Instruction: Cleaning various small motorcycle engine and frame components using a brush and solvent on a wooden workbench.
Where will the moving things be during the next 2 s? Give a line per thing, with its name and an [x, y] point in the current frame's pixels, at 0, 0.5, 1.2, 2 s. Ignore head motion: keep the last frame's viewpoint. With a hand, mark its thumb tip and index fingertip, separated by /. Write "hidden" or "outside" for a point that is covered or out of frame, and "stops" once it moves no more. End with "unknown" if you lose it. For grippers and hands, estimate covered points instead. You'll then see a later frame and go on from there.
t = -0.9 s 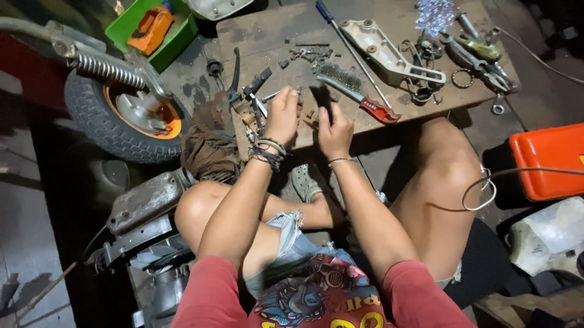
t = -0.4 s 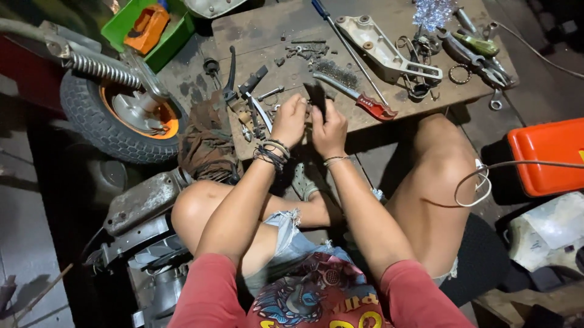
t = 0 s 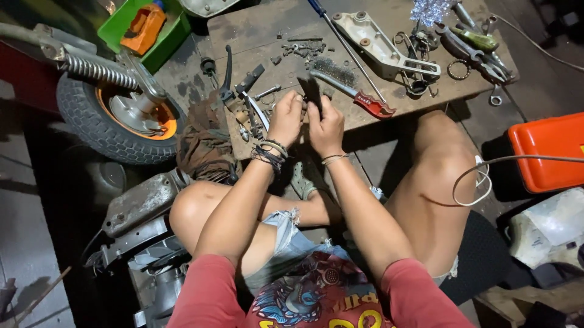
left hand: [297, 97]/[302, 109] [290, 92]/[299, 95] [295, 95]/[302, 105] [307, 106]/[311, 113]

